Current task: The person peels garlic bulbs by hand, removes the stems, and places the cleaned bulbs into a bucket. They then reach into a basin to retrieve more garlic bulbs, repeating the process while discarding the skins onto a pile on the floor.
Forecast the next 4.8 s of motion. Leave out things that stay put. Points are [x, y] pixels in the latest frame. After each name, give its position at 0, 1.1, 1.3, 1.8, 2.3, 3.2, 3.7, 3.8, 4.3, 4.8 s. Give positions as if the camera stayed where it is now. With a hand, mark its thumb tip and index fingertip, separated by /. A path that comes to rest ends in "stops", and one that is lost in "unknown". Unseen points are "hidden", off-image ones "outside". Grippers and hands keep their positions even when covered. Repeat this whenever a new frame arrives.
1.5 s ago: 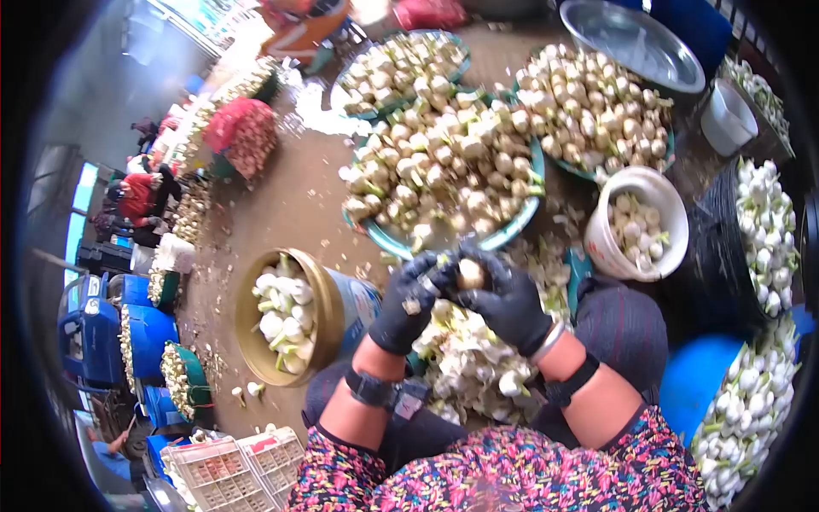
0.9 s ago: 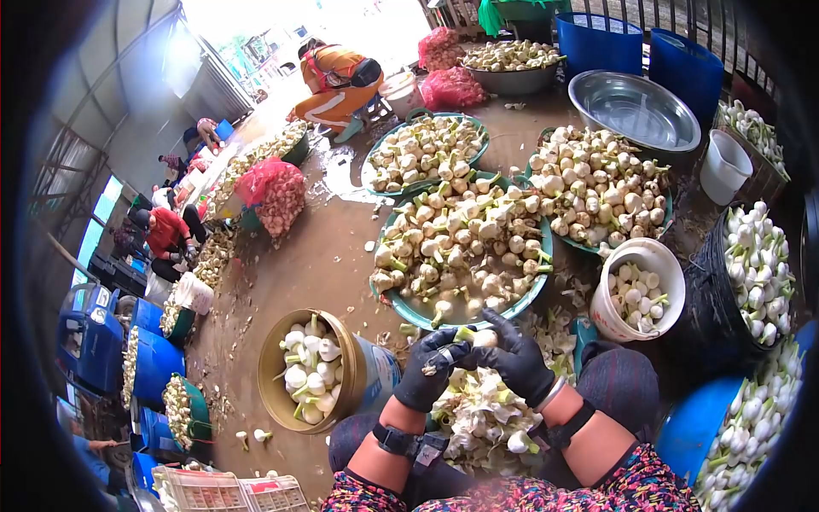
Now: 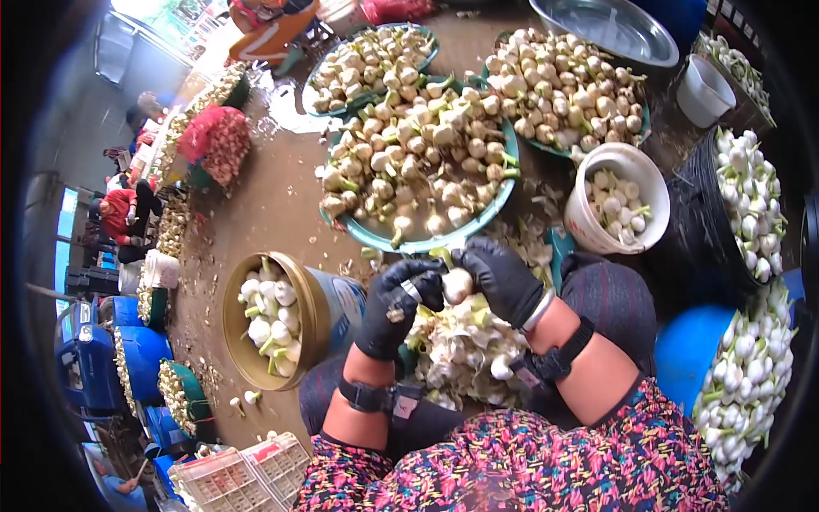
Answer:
garlic bulb with long green stem: hidden hidden hidden hidden [428, 217] [450, 255] [445, 321] [450, 288] [449, 255] [444, 248]
left hand: [428, 279]/[437, 273] [465, 217]/[481, 201] [453, 206]/[461, 199] [436, 229]/[438, 217] [435, 210]/[433, 212] [430, 275]/[431, 259] [433, 287]/[435, 258] [409, 279]/[422, 260] [413, 270]/[418, 266] [414, 271]/[412, 250]
right hand: [455, 264]/[452, 259] [471, 295]/[460, 269] [469, 285]/[466, 264] [458, 319]/[459, 304] [471, 280]/[471, 255] [451, 270]/[443, 237] [440, 287]/[426, 307] [455, 255]/[436, 276] [473, 235]/[453, 239] [446, 267]/[446, 222]

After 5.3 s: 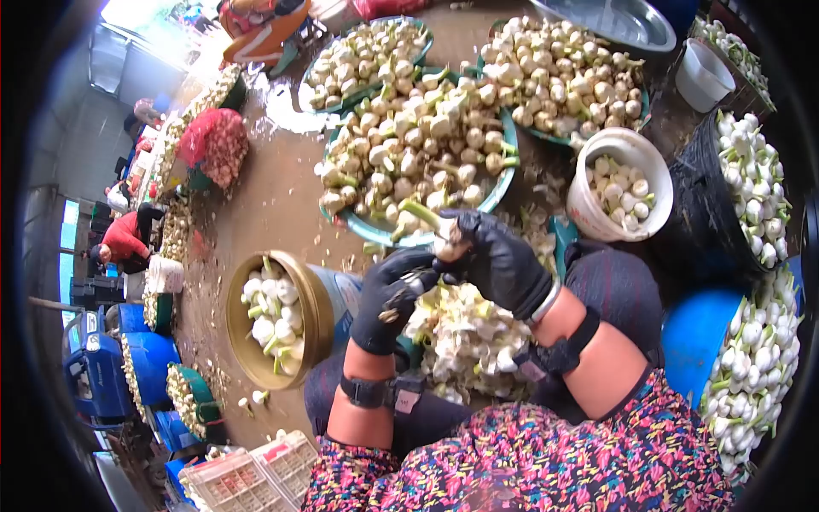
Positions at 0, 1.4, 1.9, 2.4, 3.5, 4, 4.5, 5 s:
garlic bulb with long green stem: [449, 239] [442, 242] [447, 274] [455, 251] [437, 261] [402, 243] [410, 239] [325, 253]
left hand: [433, 275]/[438, 263] [408, 253]/[416, 238] [419, 264]/[419, 255] [423, 269]/[431, 255] [414, 274]/[414, 248] [373, 254]/[375, 235] [382, 248]/[389, 234] [302, 266]/[304, 252]
right hand: [465, 226]/[445, 224] [439, 257]/[435, 223] [454, 241]/[432, 274] [442, 258]/[456, 236] [443, 251]/[434, 249] [458, 320]/[451, 308] [442, 354]/[440, 347] [428, 286]/[443, 290]

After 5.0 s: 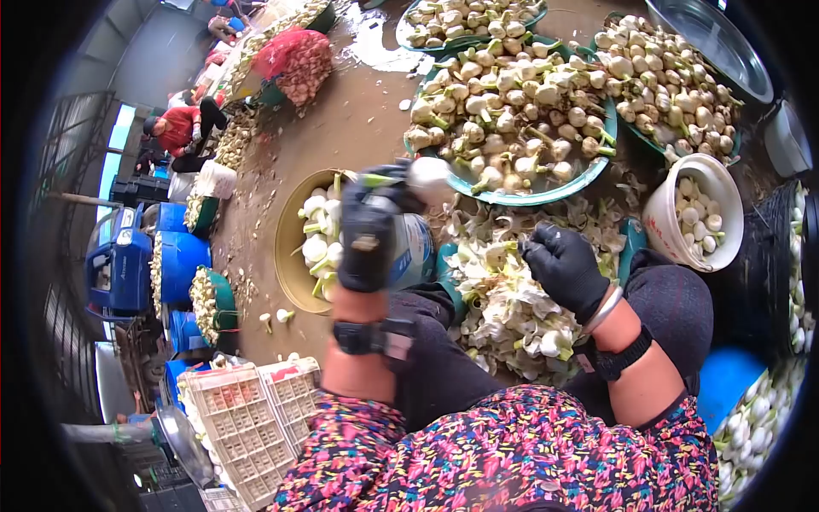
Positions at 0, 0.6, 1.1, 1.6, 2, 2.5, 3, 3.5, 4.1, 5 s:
garlic bulb with long green stem: [429, 180] [348, 206] hidden hidden hidden hidden hidden hidden hidden hidden
large garlic bulb with green stem: hidden hidden hidden hidden [490, 177] [490, 177] [490, 177] [533, 184] [550, 213] [540, 257]
left hand: [399, 187]/[406, 173] [353, 207]/[347, 203] [307, 215]/[307, 205] [341, 201]/[343, 182] [347, 232]/[350, 219] [304, 198]/[313, 190] [476, 186]/[476, 173] [497, 187]/[510, 176] [504, 210]/[516, 200] [507, 239]/[517, 226]
right hand: [521, 245]/[531, 254] [547, 229]/[553, 219] [535, 239]/[541, 226] [544, 236]/[550, 223] [537, 241]/[540, 233] [526, 242]/[533, 231] [571, 212]/[574, 203] [554, 217]/[566, 160] [542, 230]/[547, 187] [551, 228]/[528, 240]

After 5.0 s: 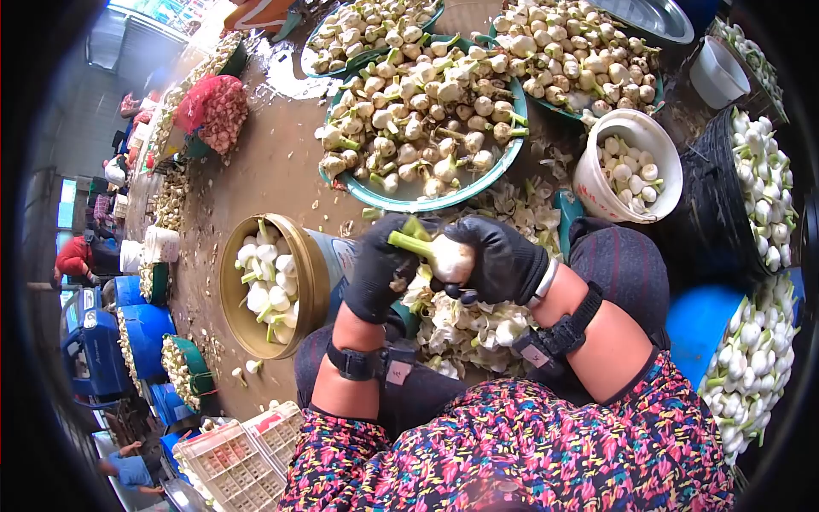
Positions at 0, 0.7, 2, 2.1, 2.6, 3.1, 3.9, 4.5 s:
large garlic bulb with green stem: [450, 259] [446, 250] [379, 223] [368, 229] [397, 294] hidden hidden hidden
left hand: [418, 248]/[424, 234] [413, 236]/[417, 230] [366, 240]/[360, 210] [346, 245]/[344, 221] [419, 297]/[399, 241] [469, 270]/[473, 256] [408, 178]/[415, 168] [458, 185]/[458, 168]
right hand: [453, 228]/[433, 246] [436, 225]/[432, 217] [486, 260]/[486, 255] [482, 283]/[481, 278] [417, 315]/[395, 285] [455, 296]/[439, 271] [459, 245]/[465, 213] [466, 246]/[467, 212]

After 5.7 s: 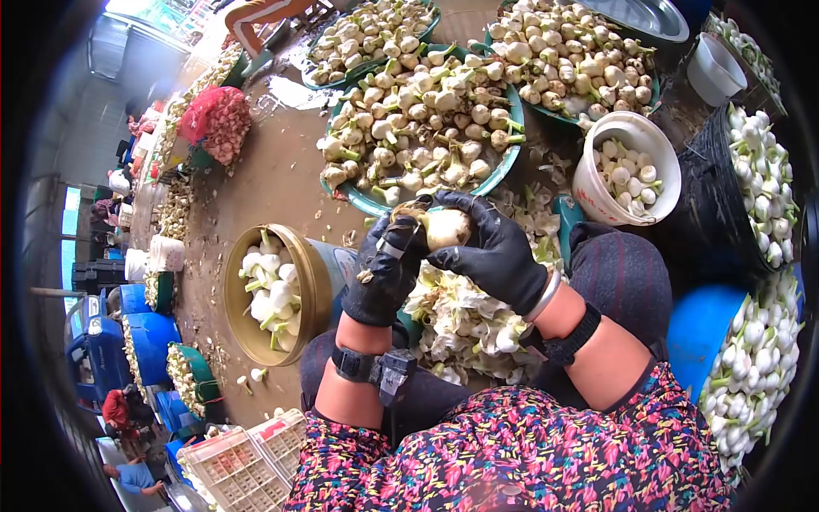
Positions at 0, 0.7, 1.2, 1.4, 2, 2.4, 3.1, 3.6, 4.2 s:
garlic bulb with thick stem: [447, 229] [450, 234] [449, 240] [450, 234] [445, 268] [442, 246] [409, 231] [435, 239] [425, 239]
left hand: [419, 241]/[425, 232] [416, 249]/[422, 228] [413, 243]/[418, 216] [411, 244]/[412, 215] [408, 254]/[416, 237] [372, 238]/[373, 226] [380, 244]/[382, 222] [424, 249]/[419, 229] [402, 242]/[403, 218]
right hand: [436, 257]/[438, 201] [457, 227]/[443, 208] [452, 236]/[440, 217] [457, 230]/[441, 213] [441, 232]/[427, 253] [445, 227]/[422, 225] [469, 322]/[461, 309] [448, 253]/[445, 231] [465, 236]/[458, 224]

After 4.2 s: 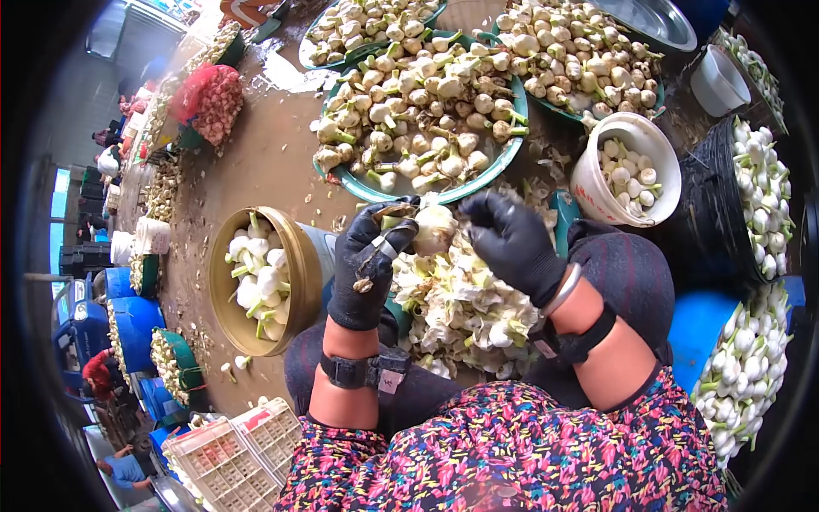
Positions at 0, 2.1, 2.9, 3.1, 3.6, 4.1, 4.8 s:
garlic bulb with pale stem: hidden [445, 178] [454, 216] [453, 211] [450, 215] [457, 224] [453, 227]
left hand: [407, 231]/[408, 205] [426, 192]/[435, 175] [426, 236]/[442, 224] [420, 231]/[431, 225] [419, 235]/[428, 222] [432, 231]/[435, 208] [421, 237]/[433, 233]
right hand: [472, 228]/[464, 215] [460, 226]/[471, 173] [450, 231]/[448, 194] [456, 216]/[446, 191] [460, 208]/[449, 200] [470, 197]/[452, 211] [476, 228]/[450, 214]

